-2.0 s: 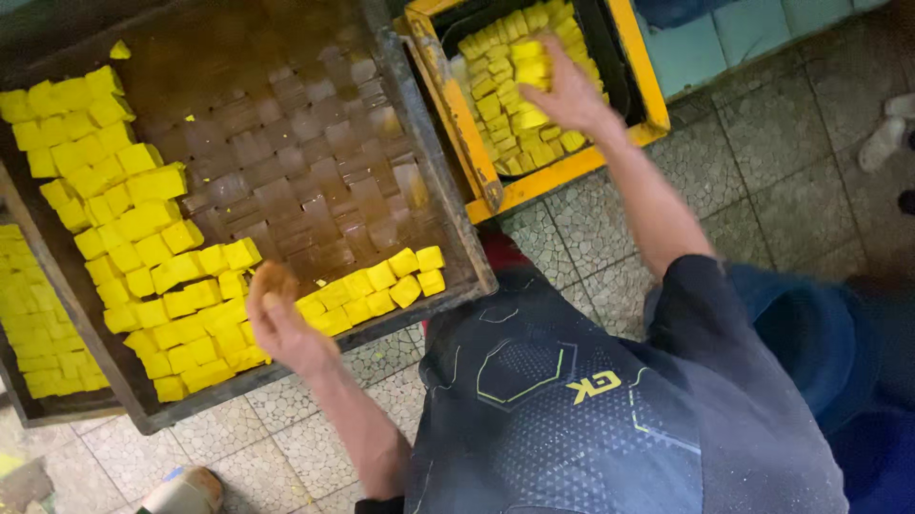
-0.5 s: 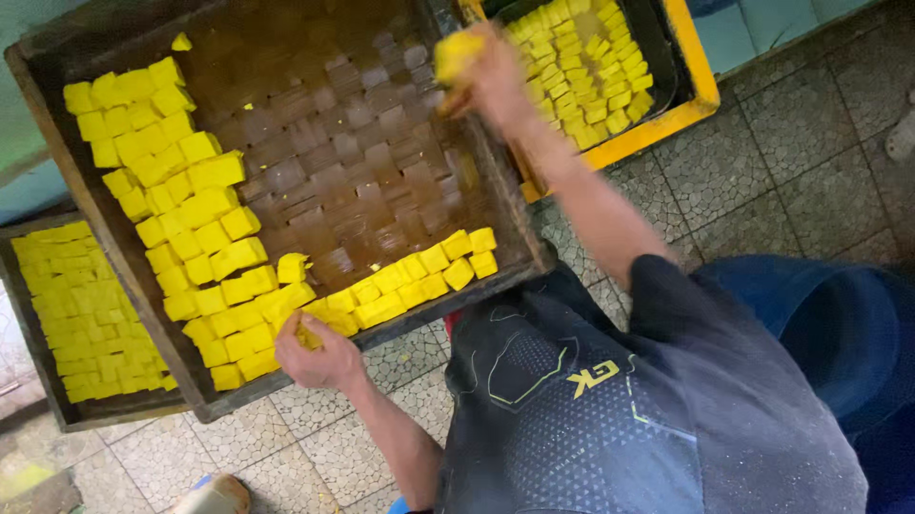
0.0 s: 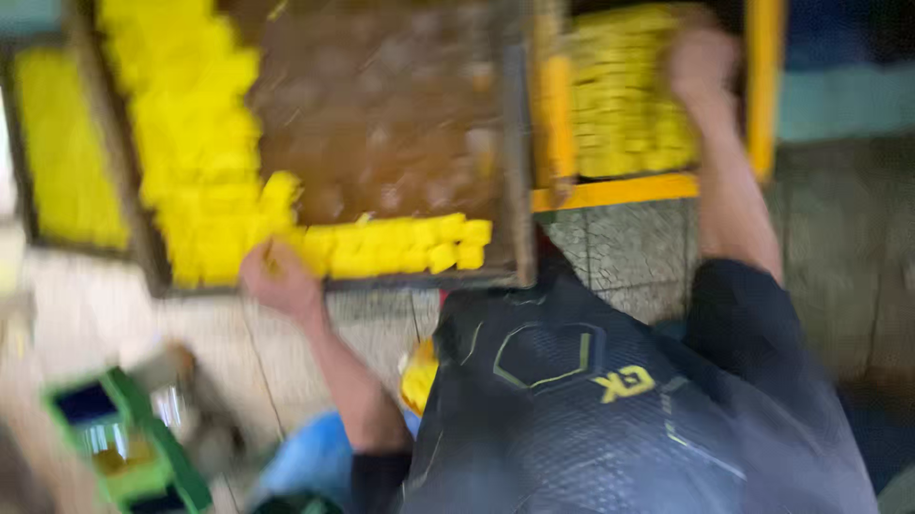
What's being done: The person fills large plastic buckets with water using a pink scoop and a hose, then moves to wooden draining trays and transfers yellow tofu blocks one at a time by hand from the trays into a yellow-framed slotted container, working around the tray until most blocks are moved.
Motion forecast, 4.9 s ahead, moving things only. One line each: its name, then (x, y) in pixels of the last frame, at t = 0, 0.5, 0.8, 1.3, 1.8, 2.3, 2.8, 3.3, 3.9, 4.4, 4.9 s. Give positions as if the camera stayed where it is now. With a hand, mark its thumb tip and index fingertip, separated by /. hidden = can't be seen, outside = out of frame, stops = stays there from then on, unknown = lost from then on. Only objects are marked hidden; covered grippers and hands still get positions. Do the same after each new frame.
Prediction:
pink plastic scoop: hidden hidden hidden hidden hidden hidden outside outside outside outside (569, 479)
yellow tofu block: (282, 188) (278, 173) (333, 157) (366, 185) (645, 70) (547, 33) hidden hidden hidden hidden hidden
left hand: (277, 242)/(268, 241) (283, 229)/(268, 217) (288, 237)/(279, 199) (365, 198)/(352, 173) (623, 82)/(620, 54) (545, 56)/(515, 41) (477, 406)/(471, 412) (660, 463)/(667, 453) outside outside (574, 446)/(581, 448)
right hand: (659, 43)/(667, 40) (284, 171)/(288, 146) (342, 155)/(342, 132) unknown

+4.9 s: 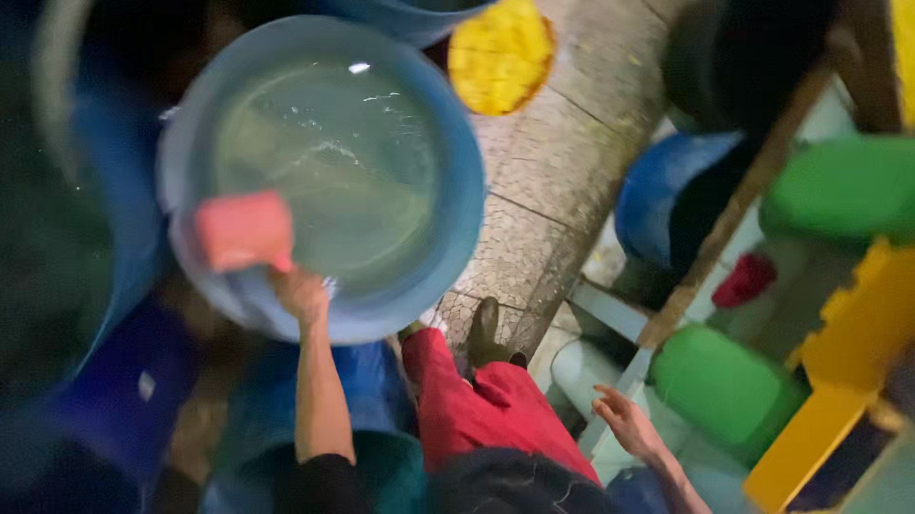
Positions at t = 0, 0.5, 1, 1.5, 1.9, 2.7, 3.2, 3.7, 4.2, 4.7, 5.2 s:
pink plastic scoop: (243, 231) (390, 254) (675, 398) (842, 496) (842, 477) (638, 380) (649, 413) hidden hidden hidden hidden
stack of yellow tofu blocks: hidden hidden hidden hidden hidden hidden (849, 366) (825, 384) outside outside outside
left hand: (302, 257)/(286, 262) (386, 265)/(383, 296) (591, 390)/(567, 398) (766, 470)/(750, 450) (758, 439)/(769, 428) (521, 278)/(495, 277) (767, 262)/(772, 235) outside outside outside outside
right hand: (595, 402)/(595, 384) (566, 444)/(566, 427) (705, 400)/(706, 382) (778, 456)/(769, 440) (803, 421)/(805, 424) (821, 422)/(828, 427) (865, 434)/(875, 437) (840, 394)/(846, 394) outside (890, 370)/(903, 375) (896, 332)/outside

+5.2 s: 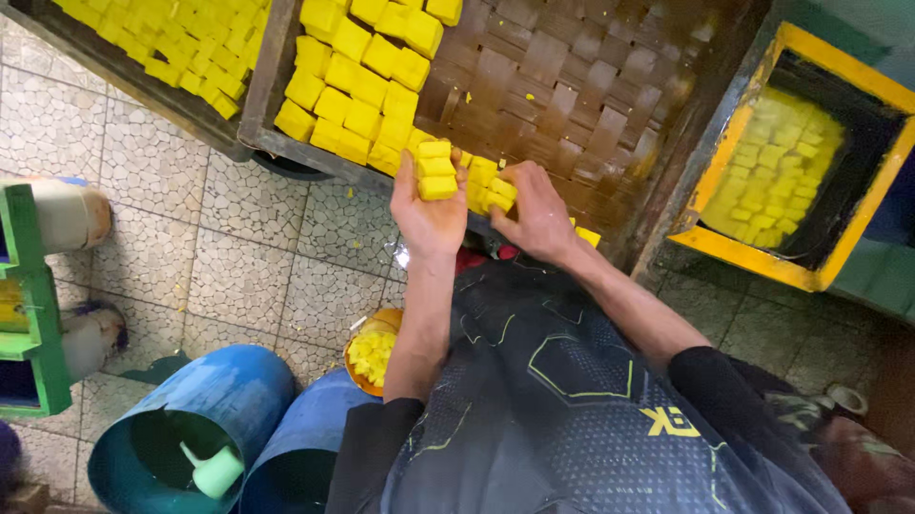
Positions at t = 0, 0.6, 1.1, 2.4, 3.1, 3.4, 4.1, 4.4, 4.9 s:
stack of yellow tofu blocks: (435, 168) (573, 183) (661, 181) hidden hidden hidden hidden hidden hidden
stack of yellow tofu blocks: hidden hidden outside outside (385, 16) (368, 40) (562, 99) (788, 160) (767, 116)
left hand: (404, 156)/(424, 139) (552, 160)/(590, 142) (573, 172)/(588, 163) (352, 49)/(361, 41) (361, 5)/(403, 13) (340, 30)/(376, 29) (497, 41)/(543, 41) (564, 105)/(597, 100) (337, 102)/(362, 84)
right hand: (496, 207)/(505, 169) (572, 202)/(627, 150) (659, 198)/(689, 160) outside outside outside (496, 135)/(567, 59) (688, 156)/(743, 130) (715, 119)/(749, 68)

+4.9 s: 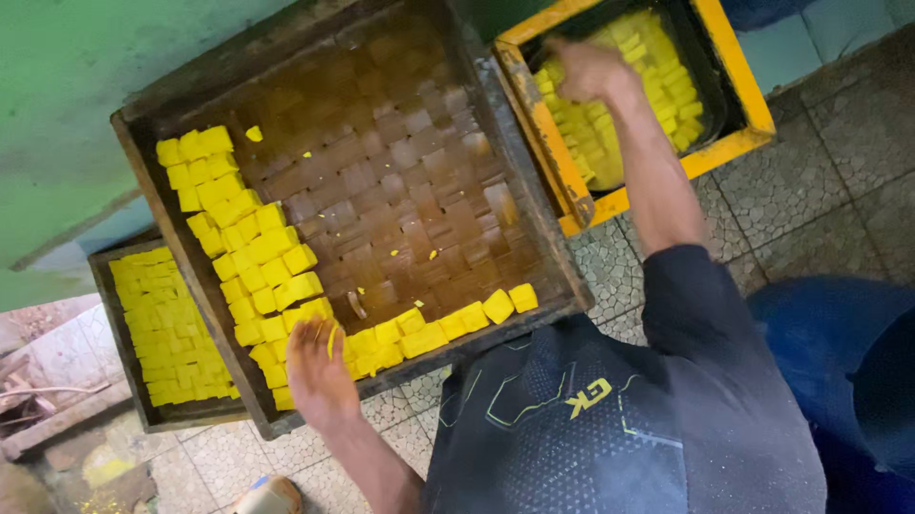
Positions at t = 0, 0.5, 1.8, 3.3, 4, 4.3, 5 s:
stack of yellow tofu blocks: (206, 144) (206, 144) (241, 283) (564, 105) (611, 147) stops
stack of yellow tofu blocks: hidden hidden hidden hidden hidden (197, 225) (202, 252)
left hand: (292, 352)/(303, 321) (276, 328)/(284, 302) (233, 283)/(247, 256) (370, 225)/(417, 186) (292, 289)/(296, 268) (280, 289)/(286, 268) (235, 314)/(239, 290)
right hand: (549, 88)/(532, 39) (217, 98)/(206, 76) (185, 129)/(182, 112) (570, 101)/(561, 96) (538, 92)/(552, 62) (211, 139)/(205, 114) (236, 263)/(199, 246)

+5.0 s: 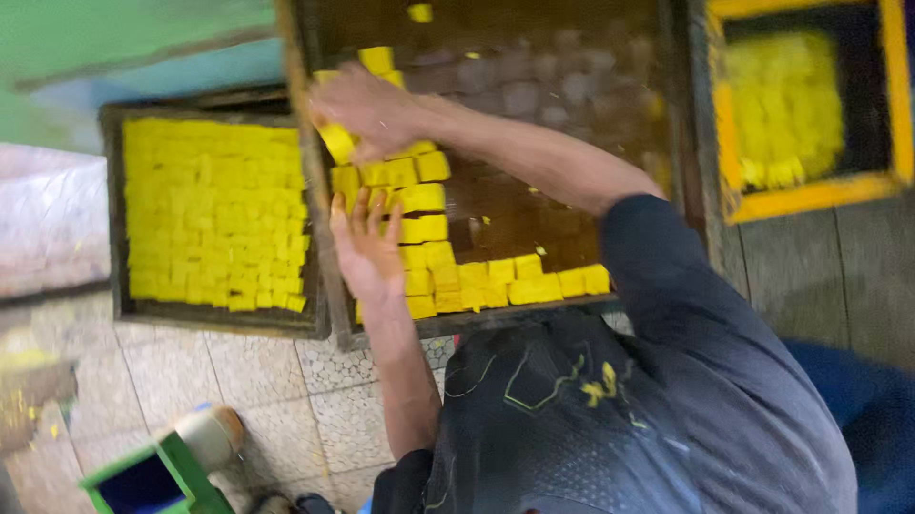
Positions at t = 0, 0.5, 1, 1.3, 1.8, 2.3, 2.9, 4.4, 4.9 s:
stack of yellow tofu blocks: (337, 140) (383, 224) (375, 215) (372, 221) (368, 223) (419, 215) (794, 171) (842, 149) (842, 149)
stack of yellow tofu blocks: hidden hidden hidden hidden hidden hidden (477, 122) (412, 106) (390, 187)
left hand: (338, 219)/(342, 195) (360, 222)/(382, 209) (352, 217)/(367, 198) (351, 221)/(365, 205) (345, 225)/(359, 208) (352, 210)/(375, 181) (558, 210)/(571, 188) (377, 266)/(383, 247) (375, 196)/(367, 181)
right hand: (352, 165)/(320, 133) (386, 62)/(389, 45) (368, 76)/(367, 45) (366, 76)/(354, 61) (314, 71)/(317, 44) (422, 251)/(394, 186) (768, 174)/(791, 137) (419, 106)/(419, 81) (413, 183)/(396, 145)

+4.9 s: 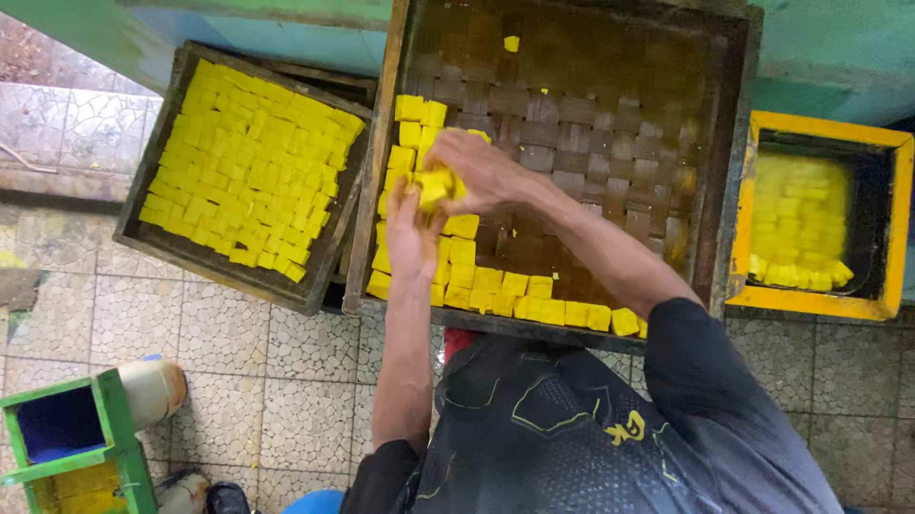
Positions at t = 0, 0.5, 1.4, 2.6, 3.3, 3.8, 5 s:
stack of yellow tofu blocks: (435, 187) (412, 223) (400, 211) (779, 193) (775, 181) (773, 174) (773, 174)
handful of yellow tofu blocks: hidden hidden hidden (461, 183) (461, 183) (450, 170) (773, 189)
left hand: (410, 196)/(405, 182) (385, 216)/(406, 196) (363, 212)/(401, 191) (600, 228)/(618, 218) (464, 251)/(464, 233) (426, 258)/(427, 243) (525, 240)/(544, 222)
right hand: (447, 194)/(443, 157) (457, 144)/(462, 121) (454, 188)/(455, 131) (801, 178)/(803, 178) (751, 126)/(785, 107) (453, 181)/(456, 162) (744, 190)/(748, 180)

